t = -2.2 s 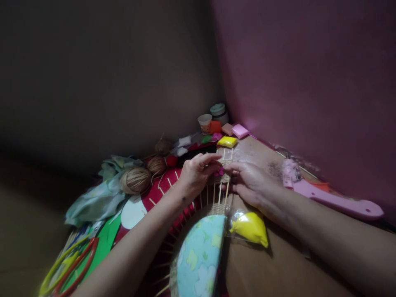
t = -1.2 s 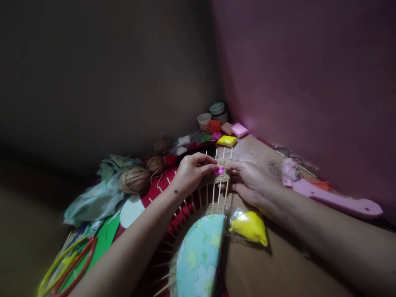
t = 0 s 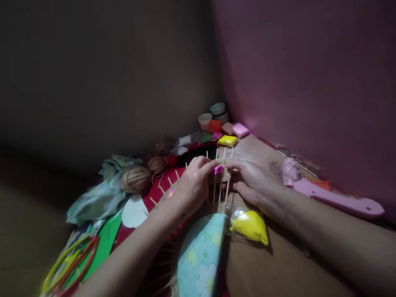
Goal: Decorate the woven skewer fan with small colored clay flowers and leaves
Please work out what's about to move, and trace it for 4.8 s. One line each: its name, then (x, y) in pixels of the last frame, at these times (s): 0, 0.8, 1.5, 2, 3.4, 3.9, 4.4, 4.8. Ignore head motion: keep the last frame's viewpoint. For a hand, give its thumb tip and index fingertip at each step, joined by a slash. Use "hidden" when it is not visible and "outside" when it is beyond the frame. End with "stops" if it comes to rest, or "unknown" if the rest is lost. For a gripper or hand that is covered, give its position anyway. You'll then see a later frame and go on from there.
woven skewer fan: (189, 235) (189, 235) (190, 237) hidden (190, 238) (193, 245) (190, 244) (189, 236)
left hand: (210, 171)/(221, 164) (211, 173)/(222, 169) (208, 176)/(220, 168) (213, 183)/(221, 171) (214, 182)/(222, 168) (220, 183)/(227, 171) (216, 181)/(225, 168) (204, 175)/(217, 163)

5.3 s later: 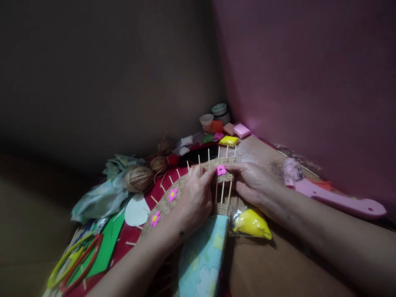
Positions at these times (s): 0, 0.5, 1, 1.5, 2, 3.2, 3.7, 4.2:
woven skewer fan: (191, 240) (191, 238) (191, 242) (170, 226) (157, 245) (164, 290) stops
clear bag of yellow clay: (252, 224) (252, 224) (252, 224) (252, 224) hidden (196, 249) (209, 253) (219, 246)
left hand: (208, 183)/(221, 172) (206, 184)/(221, 169) (213, 184)/(220, 170) (223, 235)/(229, 195) (209, 235)/(212, 211) (186, 230)/(189, 231) (204, 242)/(213, 245) (209, 247)/(217, 257)
right hand: (221, 167)/(224, 162) (222, 167)/(224, 161) (225, 161)/(227, 162) (221, 172)/(219, 159) (250, 234)/(226, 219) (212, 238)/(184, 212) (215, 243)/(189, 206) (220, 249)/(196, 197)

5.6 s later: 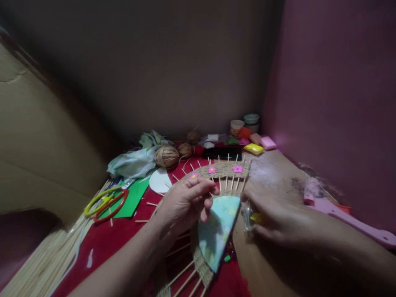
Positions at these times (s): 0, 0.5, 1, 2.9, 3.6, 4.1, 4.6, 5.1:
woven skewer fan: (199, 231) (199, 231) (199, 231) hidden (213, 203) (218, 200) (220, 198) (221, 198)
clear bag of yellow clay: (255, 218) (254, 220) (254, 220) (267, 225) stops
small yellow clay ball: hidden (213, 188) (217, 195) (206, 179) (238, 155) hidden hidden hidden
left hand: (214, 183)/(215, 188) (215, 189)/(218, 187) (218, 197)/(221, 193) (212, 182)/(213, 176) (246, 158)/(241, 155) (245, 163)/(247, 160) (244, 159)/(246, 159) (241, 161)/(241, 164)
right hand: (257, 224)/(241, 208) (256, 232)/(235, 201) (254, 231)/(237, 205) unknown

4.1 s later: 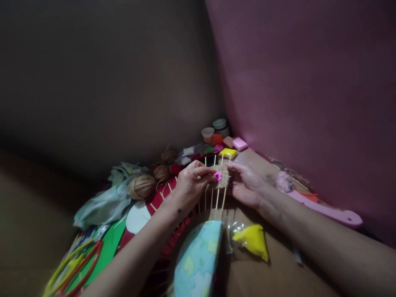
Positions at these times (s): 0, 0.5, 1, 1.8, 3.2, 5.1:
woven skewer fan: (184, 239) (185, 237) (186, 237) (190, 244) (191, 248) (188, 241)
left hand: (216, 177)/(218, 173) (214, 174)/(217, 172) (212, 175)/(214, 178) (212, 188)/(221, 179) (215, 189)/(223, 179) (208, 206)/(216, 205)

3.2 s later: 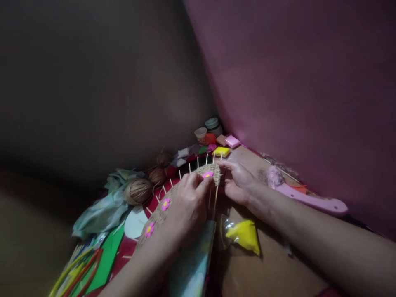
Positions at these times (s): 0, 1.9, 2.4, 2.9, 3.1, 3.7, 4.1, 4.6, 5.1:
woven skewer fan: (184, 249) (184, 242) (171, 245) (154, 248) stops
clear bag of yellow clay: (244, 234) (244, 234) (244, 234) (246, 239) (249, 241) (237, 243) (221, 266) (205, 289) (193, 286)
small yellow clay ball: (208, 174) (210, 178) (211, 181) stops
left hand: (207, 189)/(214, 179) (193, 207)/(200, 206) unknown

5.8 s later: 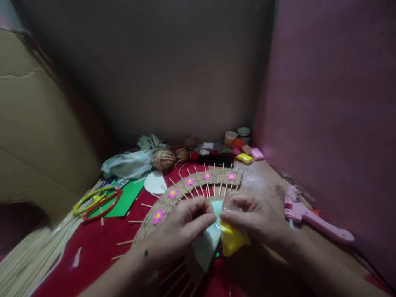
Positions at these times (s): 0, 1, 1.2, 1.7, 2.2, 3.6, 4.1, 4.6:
woven skewer fan: (189, 198) (189, 198) (189, 198) (184, 232) (196, 230) (178, 202) (179, 206) (179, 206)
clear bag of yellow clay: (233, 235) (243, 162) (244, 153) stops
clear bag of green clay: (226, 149) (226, 149) (226, 149) (226, 149) (226, 149) hidden hidden (222, 130)
small yellow clay ball: (231, 177) (231, 177) (231, 177) (233, 177) (256, 175) (237, 186) stops
left hand: (218, 216)/(213, 225) (159, 186)/(155, 196) (157, 188)/(155, 196) (164, 199)/(159, 204) (140, 189)/(143, 189) (214, 289)/(223, 286) unknown

